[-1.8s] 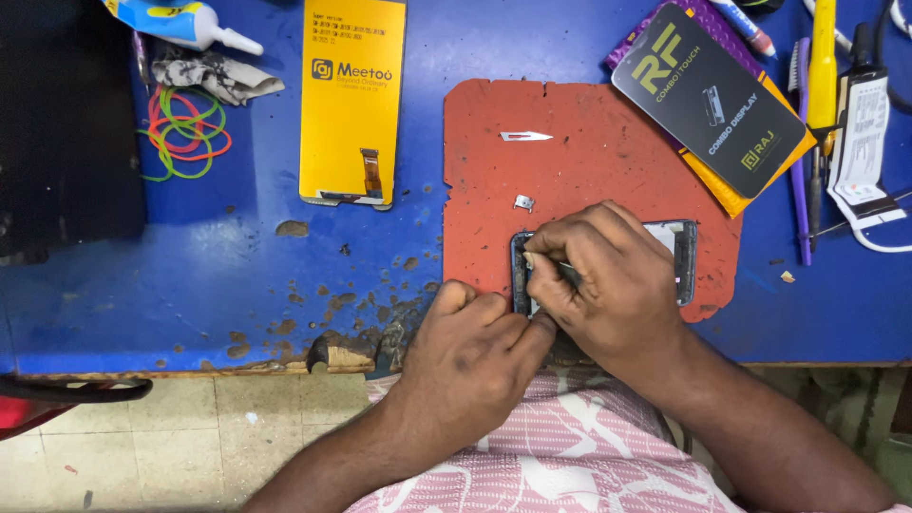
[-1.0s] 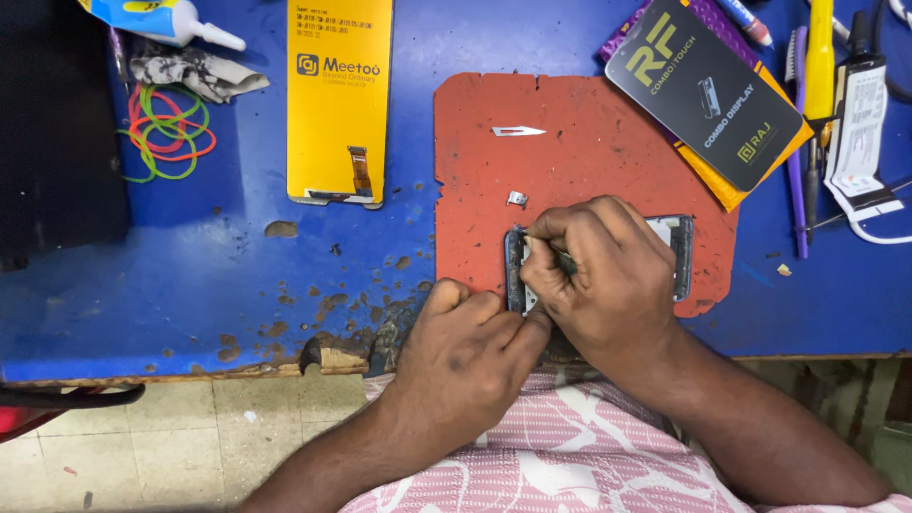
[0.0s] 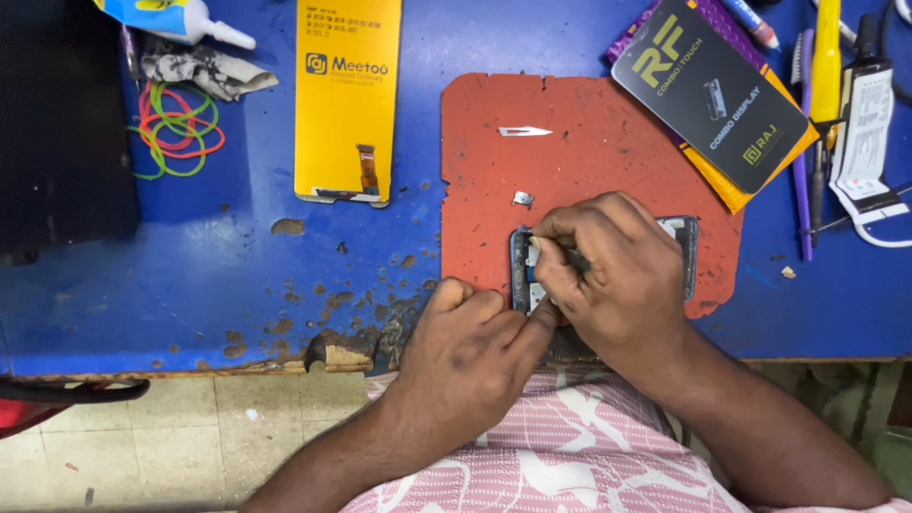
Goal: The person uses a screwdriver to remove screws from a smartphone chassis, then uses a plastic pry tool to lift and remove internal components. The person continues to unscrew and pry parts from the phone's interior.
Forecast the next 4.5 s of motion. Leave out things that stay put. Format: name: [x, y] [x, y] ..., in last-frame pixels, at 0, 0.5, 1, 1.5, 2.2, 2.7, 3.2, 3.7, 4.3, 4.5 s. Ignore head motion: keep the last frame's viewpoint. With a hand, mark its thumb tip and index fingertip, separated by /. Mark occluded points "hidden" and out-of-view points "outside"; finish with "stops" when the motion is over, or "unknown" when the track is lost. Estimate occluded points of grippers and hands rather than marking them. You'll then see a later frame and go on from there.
steel scalpel blade: hidden hidden hidden hidden [575, 312] [596, 308] hidden hidden hidden hidden
left hand: [526, 347]/[546, 315] [512, 262]/[511, 214] [500, 230]/[506, 218] [449, 188]/[444, 158] [523, 323]/[517, 330] [547, 332]/[533, 325] [525, 329]/[498, 213] [519, 318]/[489, 190] [522, 311]/[485, 183] [522, 310]/[488, 182]
right hand: [544, 246]/[551, 237] [658, 264]/[676, 246] [631, 299]/[649, 286] [637, 292]/[648, 282] [650, 271]/[604, 266] [577, 318]/[571, 297] [554, 262]/[548, 245] [542, 236]/[544, 219] [545, 246]/[543, 231] [544, 246]/[544, 228]

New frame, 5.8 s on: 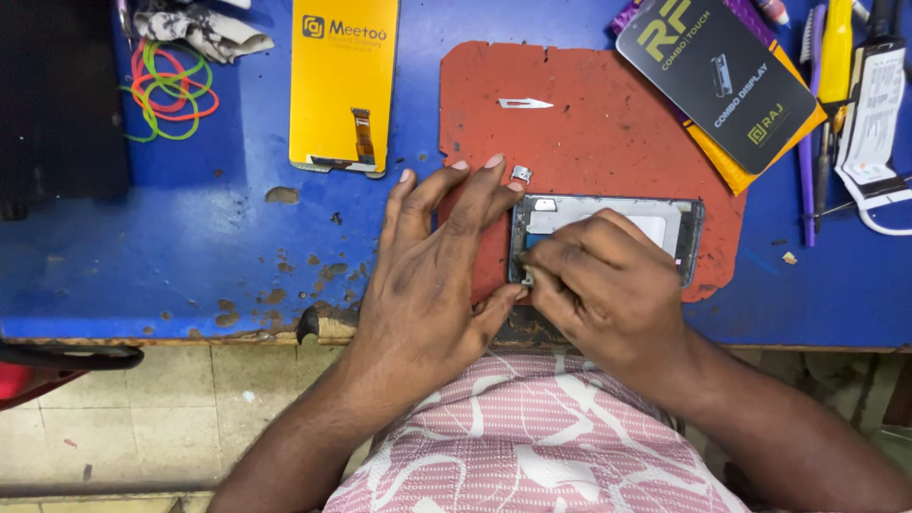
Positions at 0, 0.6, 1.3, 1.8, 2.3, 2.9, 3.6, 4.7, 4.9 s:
red rotary screwdriver tool: outside outside outside outside outside outside outside [667, 392] [653, 404]
steel scalpel blade: hidden hidden hidden [552, 207] [557, 203] [585, 212] [619, 224] stops
left hand: [518, 294]/[494, 160] [515, 293]/[496, 160] [512, 298]/[504, 168] [516, 305]/[525, 240] [507, 300]/[530, 277] [499, 299]/[537, 273] [510, 294]/[539, 268] [482, 313]/[473, 310] [458, 327]/[450, 332]
right hand: [534, 262]/[538, 250] [540, 248]/[546, 232] [533, 298]/[530, 275] [578, 229]/[568, 205] [579, 226]/[571, 203] [581, 242]/[576, 215] outside [634, 400]/[642, 318] [626, 417]/[628, 334]

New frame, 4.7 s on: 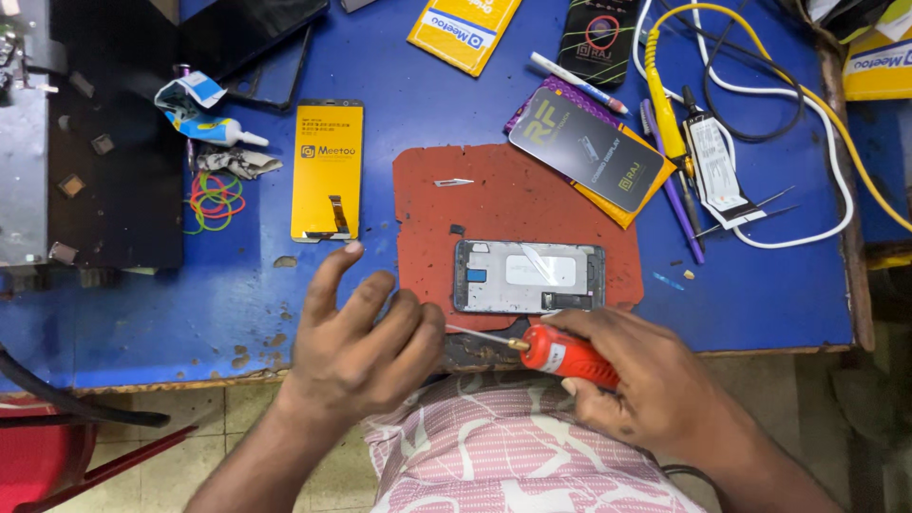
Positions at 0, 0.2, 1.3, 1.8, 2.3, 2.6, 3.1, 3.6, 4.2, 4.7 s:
red rotary screwdriver tool: [573, 358] [566, 370] [568, 324] [559, 323] [557, 323] [557, 317] [554, 320] [558, 317] [554, 316] [550, 312]
left hand: [429, 316]/[421, 313] [412, 327]/[406, 329] [352, 258]/[327, 215] [479, 330]/[483, 280] [482, 337]/[484, 281] [488, 338]/[487, 272] [493, 330]/[488, 266] stops
right hand: [572, 387]/[558, 316] [567, 403]/[552, 330] [575, 356]/[589, 303] [574, 354]/[583, 305] [571, 353]/[579, 306] [568, 347]/[580, 299] stops

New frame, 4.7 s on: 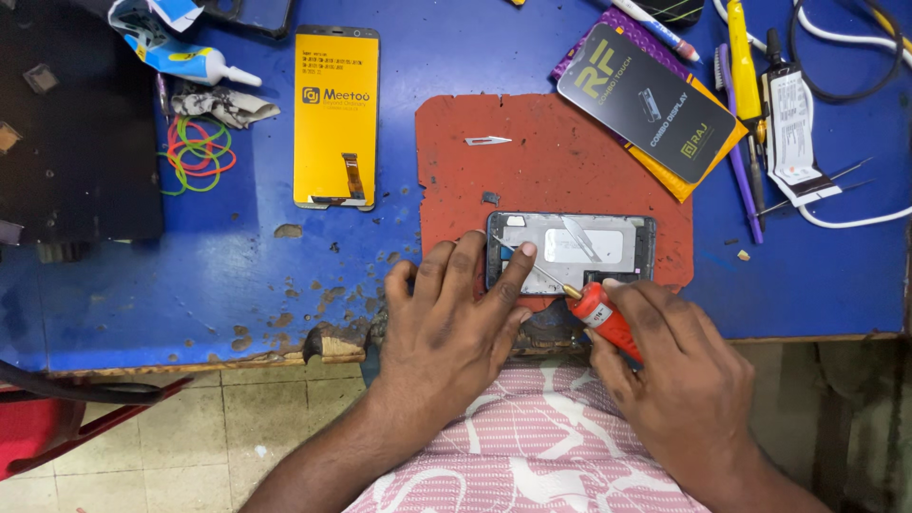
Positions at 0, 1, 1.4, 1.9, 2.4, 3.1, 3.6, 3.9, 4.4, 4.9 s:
red rotary screwdriver tool: [608, 323] [669, 276] [645, 259] [653, 256] [711, 260] [723, 254] [684, 246] [694, 250] [749, 259] [728, 258]
left hand: [523, 319]/[528, 253] [496, 311]/[519, 256] stops
right hand: [595, 340]/[618, 289] [654, 293]/[667, 240] [637, 277]/[640, 229] [643, 278]/[648, 226] [701, 269]/[709, 228] [716, 263]/[725, 227] [676, 271]/[688, 222] [689, 266]/[698, 222] [740, 276]/[748, 226] [719, 267]/[726, 224]

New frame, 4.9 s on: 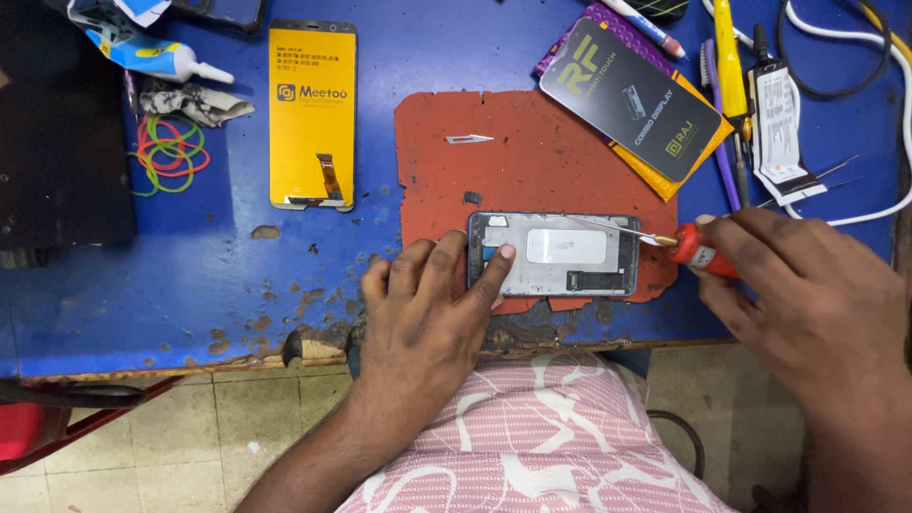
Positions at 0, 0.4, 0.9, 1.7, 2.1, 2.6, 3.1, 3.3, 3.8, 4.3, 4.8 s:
smartphone chassis: [554, 255] [555, 256] [552, 256] [551, 254] [551, 255] [576, 270] [584, 272] [582, 272] [581, 270] [546, 257] [543, 266]
red rotary screwdriver tool: [714, 256] [679, 250] [712, 259] [769, 270] [773, 290] [741, 318] [730, 320] [725, 323] [758, 331] [709, 288] [711, 291]
left hand: [484, 307]/[503, 260] [483, 306]/[504, 259] [484, 307]/[501, 256] [488, 305]/[503, 253] [501, 312]/[499, 256] [551, 337]/[522, 278] [566, 344]/[529, 286] [566, 345]/[527, 287] [569, 344]/[529, 283] [559, 306]/[556, 240] [501, 212]/[523, 200]
right hand: [706, 265]/[711, 221] [679, 269]/[684, 226] [708, 274]/[711, 229] [763, 289]/[773, 234] [762, 317]/[781, 253] [719, 337]/[764, 277] [703, 330]/[751, 285] [699, 335]/[747, 288] [727, 335]/[779, 297] [723, 285]/[703, 227] [722, 289]/[713, 236]

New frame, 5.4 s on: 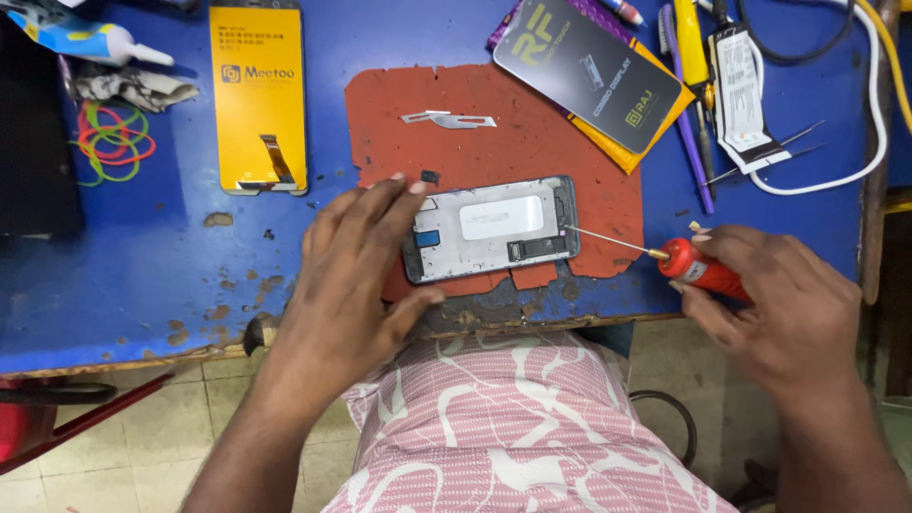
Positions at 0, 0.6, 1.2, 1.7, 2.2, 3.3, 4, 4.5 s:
red rotary screwdriver tool: [707, 272] [712, 287] [690, 283] [652, 278] [658, 280] [645, 278] [693, 275] [656, 282]
left hand: [439, 304]/[414, 185] [432, 285]/[410, 192] stops
right hand: [682, 281]/[714, 238] [691, 303]/[713, 268] [678, 300]/[692, 266] [641, 293]/[647, 259] [644, 295]/[656, 262] [636, 294]/[642, 263] [691, 294]/[692, 261] [649, 298]/[654, 264]

